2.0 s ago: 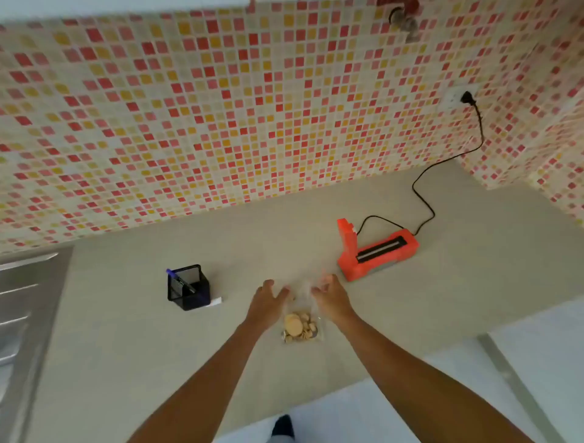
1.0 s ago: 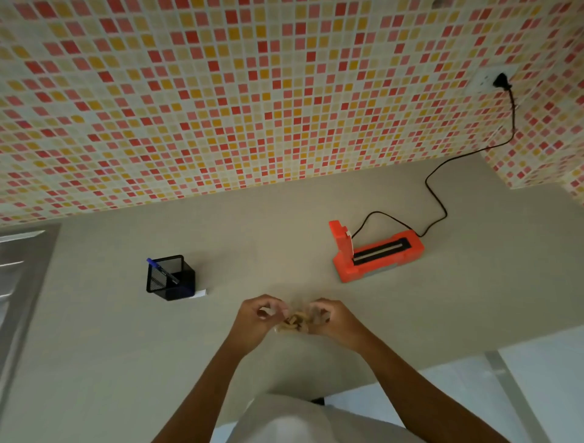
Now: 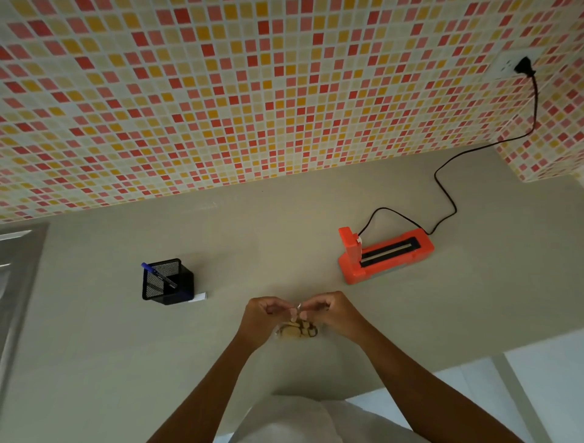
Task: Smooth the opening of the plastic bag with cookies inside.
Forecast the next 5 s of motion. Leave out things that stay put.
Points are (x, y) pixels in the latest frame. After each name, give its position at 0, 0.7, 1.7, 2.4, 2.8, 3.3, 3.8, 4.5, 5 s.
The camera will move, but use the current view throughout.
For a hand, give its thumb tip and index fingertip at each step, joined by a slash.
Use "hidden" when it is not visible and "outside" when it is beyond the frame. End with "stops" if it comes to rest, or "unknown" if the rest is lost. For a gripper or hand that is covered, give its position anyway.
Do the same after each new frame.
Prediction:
clear plastic bag of cookies: (297, 325) (302, 331) (299, 332) (299, 333) (297, 337) (297, 335) stops
left hand: (293, 316)/(292, 310) (291, 324)/(287, 321) (284, 325)/(283, 321) (284, 320)/(278, 297) (285, 319)/(278, 295) (285, 320)/(278, 293) (278, 333)/(292, 315) (279, 329)/(289, 302) (283, 323)/(286, 292)
right hand: (301, 317)/(300, 309) (309, 323)/(311, 319) (324, 324)/(311, 326) (314, 325)/(311, 302) (300, 318)/(288, 313) (313, 306)/(305, 295) (313, 305)/(306, 295) (309, 310)/(301, 307) (312, 306)/(319, 287)

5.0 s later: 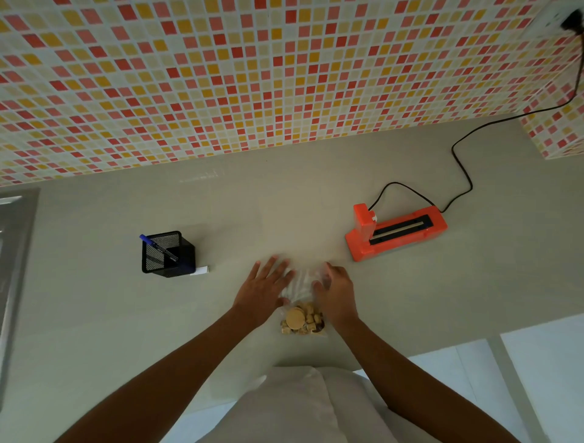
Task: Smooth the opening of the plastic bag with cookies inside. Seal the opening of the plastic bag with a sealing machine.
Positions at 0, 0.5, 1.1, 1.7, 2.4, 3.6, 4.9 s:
clear plastic bag of cookies: (302, 308) (303, 307) (303, 306) (301, 307) (308, 293) (433, 277) (409, 262)
left hand: (287, 299)/(290, 267) (284, 302)/(289, 270) (284, 305)/(289, 272) (289, 301)/(271, 256) (298, 281)/(304, 280) (415, 255)/(423, 259) (393, 250)/(397, 252)
right hand: (317, 282)/(325, 264) (319, 287)/(329, 270) (321, 285)/(328, 270) (313, 286)/(314, 284) (320, 276)/(316, 275) (445, 244)/(441, 251) (431, 198)/(429, 201)

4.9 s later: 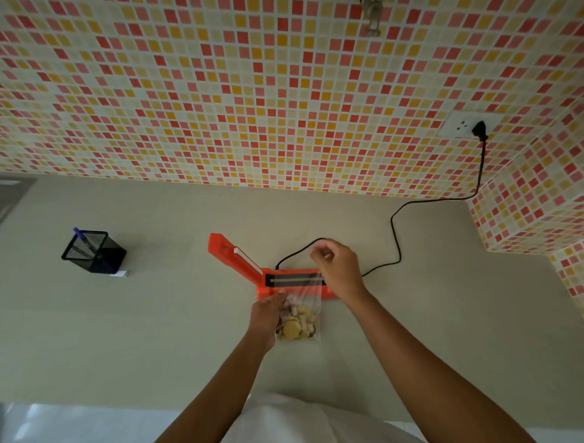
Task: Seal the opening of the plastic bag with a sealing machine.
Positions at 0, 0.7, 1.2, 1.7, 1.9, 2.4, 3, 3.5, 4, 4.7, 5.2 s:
right hand: (311, 250)/(310, 253) (237, 239)/(212, 233) (230, 253)/(211, 242) (236, 248)/(246, 238) (257, 243)/(262, 239) (312, 240)/(316, 235) (320, 243)/(325, 240) (323, 244)/(328, 242) (324, 245)/(329, 242) (326, 246)/(331, 244) (334, 254)/(340, 252)

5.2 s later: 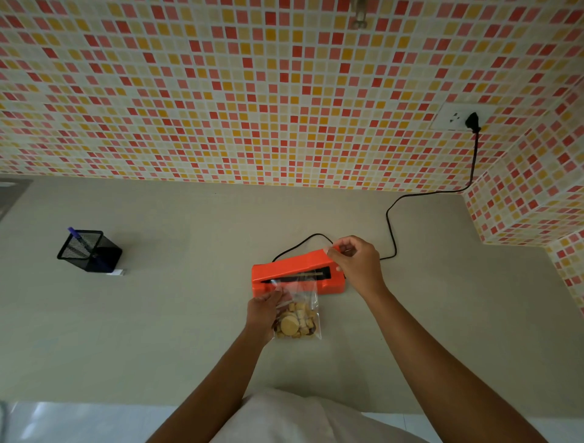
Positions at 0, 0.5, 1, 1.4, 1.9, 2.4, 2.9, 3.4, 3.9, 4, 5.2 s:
right hand: (327, 248)/(333, 246) (332, 257)/(339, 257) (332, 261)/(339, 265) (334, 262)/(340, 271) (333, 262)/(340, 274) (333, 262)/(341, 275) (333, 262)/(341, 276) (334, 258)/(341, 270) (311, 235)/(316, 250) (302, 233)/(306, 246) (316, 257)/(310, 275)

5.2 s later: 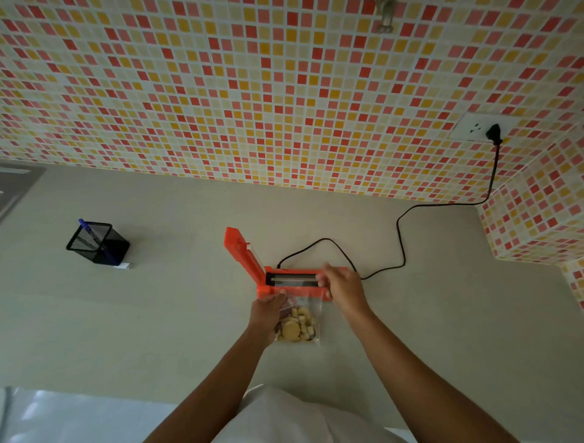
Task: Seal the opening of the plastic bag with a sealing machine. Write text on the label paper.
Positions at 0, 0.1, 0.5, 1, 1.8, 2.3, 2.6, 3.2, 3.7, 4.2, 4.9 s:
clear plastic bag of cookies: (297, 316) (298, 316) (298, 316) (301, 313) (300, 308) (299, 305) (298, 300) (291, 309) (220, 322) (162, 294) (178, 290)
left hand: (286, 295)/(292, 301) (286, 295)/(292, 300) (286, 294)/(291, 297) (284, 292)/(291, 292) (282, 290)/(292, 287) (284, 287)/(293, 289) (281, 284)/(292, 284) (277, 293)/(286, 297) (199, 303)/(208, 304) (140, 276)/(146, 277) (160, 270)/(165, 273)
right hand: (324, 264)/(316, 282) (327, 298)/(322, 310) (317, 305)/(316, 302) (319, 291)/(316, 290) (313, 283)/(310, 280) (307, 284)/(303, 280) (303, 282)/(299, 279) (317, 298)/(314, 303) (244, 308)/(242, 313) (184, 287)/(179, 288) (194, 285)/(191, 285)

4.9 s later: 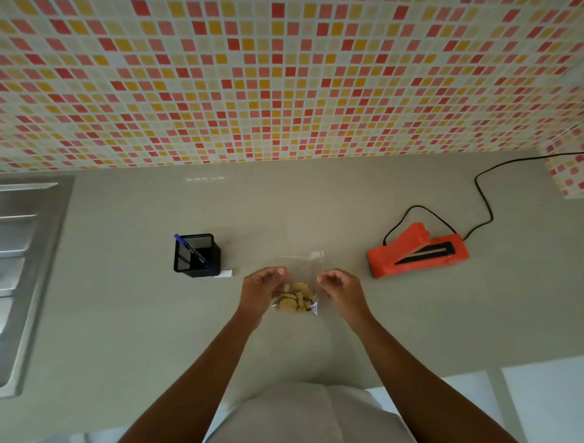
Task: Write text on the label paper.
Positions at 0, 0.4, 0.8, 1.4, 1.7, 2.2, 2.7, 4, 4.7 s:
blue marker pen: (192, 249) (192, 249) (192, 249) (192, 249) (191, 252) (206, 249) (225, 261) (256, 282) (266, 287)
small blue pen cap: hidden hidden hidden hidden hidden hidden (179, 273) (173, 299) (174, 298)
left hand: (284, 273)/(287, 274) (283, 271)/(281, 271) (282, 282)/(271, 274) (173, 239)/(163, 227) (175, 241)/(177, 239) (161, 241)/(165, 249) (185, 263)/(167, 283) (168, 299)/(177, 297) (220, 291)/(224, 270)
right hand: (319, 280)/(319, 281) (319, 281)/(317, 278) (321, 279)/(319, 274) (218, 262)/(215, 266) (196, 266)/(192, 270) (202, 241)/(187, 248) (226, 248)/(211, 262) (248, 268)/(239, 278) (252, 274)/(248, 283)

